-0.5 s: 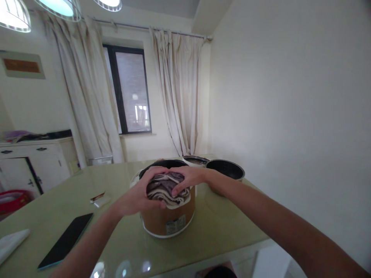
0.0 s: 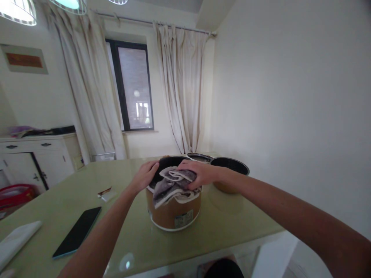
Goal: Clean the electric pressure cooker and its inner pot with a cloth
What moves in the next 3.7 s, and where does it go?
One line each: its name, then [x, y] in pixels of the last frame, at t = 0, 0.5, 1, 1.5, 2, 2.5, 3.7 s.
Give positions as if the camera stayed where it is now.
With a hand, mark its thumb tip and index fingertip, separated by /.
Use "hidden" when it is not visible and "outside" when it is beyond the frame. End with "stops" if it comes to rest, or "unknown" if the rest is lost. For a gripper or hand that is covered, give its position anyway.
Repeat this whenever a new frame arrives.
purple-gray patterned cloth: [174, 187] [156, 189] [184, 182] [161, 188] [186, 175] [176, 185] [189, 174]
left hand: [159, 163]/[161, 163] [157, 171]/[160, 165] [156, 162]/[160, 167] [157, 169]/[160, 170] [156, 164]/[161, 171] stops
right hand: [186, 190]/[174, 174] [153, 200]/[152, 174] [193, 187]/[181, 178] [157, 200]/[152, 183] [191, 182]/[175, 177] [179, 190]/[165, 181] [198, 182]/[183, 174]

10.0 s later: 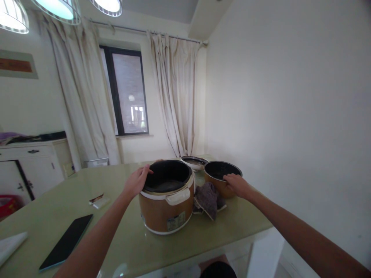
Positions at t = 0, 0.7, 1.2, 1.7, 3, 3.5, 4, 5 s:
gold inner pot with black lining: [222, 178] [192, 142] [165, 163] [163, 174] [166, 177] stops
white and maroon cooker lid: [194, 163] [194, 163] [194, 163] [194, 163] [194, 163] [192, 157] [200, 151] [160, 141]
left hand: [149, 164]/[153, 174] [142, 162]/[149, 167] [135, 162]/[141, 158] [134, 162]/[141, 158] [146, 165]/[149, 168] stops
right hand: [229, 186]/[224, 183] [206, 142]/[210, 140] [179, 162]/[179, 160] [181, 177]/[179, 174] [207, 163]/[205, 170] [201, 167]/[200, 166] [211, 158]/[210, 156] [183, 154]/[173, 164]

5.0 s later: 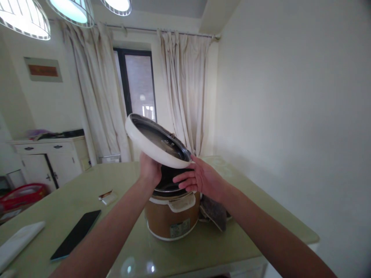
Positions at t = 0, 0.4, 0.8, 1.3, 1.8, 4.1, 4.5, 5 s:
white and maroon cooker lid: [159, 144] [161, 147] [171, 170] [173, 174] [173, 177] [169, 177] stops
right hand: [189, 156]/[178, 167] [207, 152]/[197, 158] [209, 159]/[203, 160] [204, 168]/[198, 167] [199, 166]/[196, 167] [163, 165]/[164, 163] [163, 161]/[167, 160] [164, 162]/[168, 160]

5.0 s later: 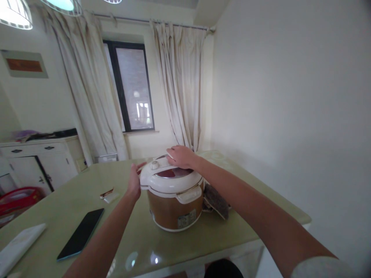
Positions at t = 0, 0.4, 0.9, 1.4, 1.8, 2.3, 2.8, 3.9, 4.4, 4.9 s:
purple-gray patterned cloth: [216, 201] [216, 201] [219, 192] [231, 190] [233, 191] [228, 190] [207, 198] [195, 184] [156, 176] [146, 178]
brown pressure cooker body: [176, 208] [176, 208] [181, 208] [200, 180] [210, 166] stops
white and maroon cooker lid: [172, 174] [174, 171] [178, 172] [198, 156] [209, 147] stops
left hand: [133, 164]/[144, 163] [143, 185]/[151, 176] [169, 216]/[153, 190] unknown
right hand: [167, 157]/[170, 155] [195, 152]/[190, 147] [222, 196]/[220, 185] [230, 192]/[233, 184] [232, 194]/[235, 187] [229, 193]/[232, 185] [212, 203]/[207, 184] [197, 178]/[197, 173] [199, 176]/[200, 173] [228, 167]/[230, 165]

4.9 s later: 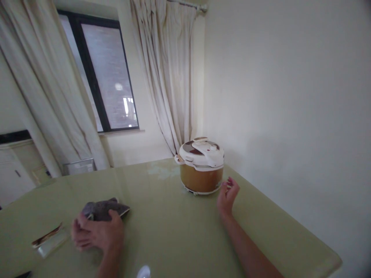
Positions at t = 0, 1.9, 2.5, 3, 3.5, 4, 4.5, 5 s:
purple-gray patterned cloth: [104, 212] [92, 228] [96, 226] [90, 240] outside hidden outside outside
brown pressure cooker body: [201, 178] outside hidden hidden hidden hidden hidden hidden
white and maroon cooker lid: [201, 153] [166, 211] [156, 210] stops
left hand: [116, 208]/[87, 210] [128, 221]/[134, 209] [103, 233]/[107, 219] [98, 232]/[100, 229] outside/[25, 231] outside/[30, 275] [73, 270]/[89, 268] outside
right hand: [224, 182]/[227, 177] [213, 234]/[212, 213] outside/[208, 222] [172, 272]/[200, 220] [191, 268]/[203, 236] outside [176, 217]/[169, 220] [169, 205]/[193, 214]

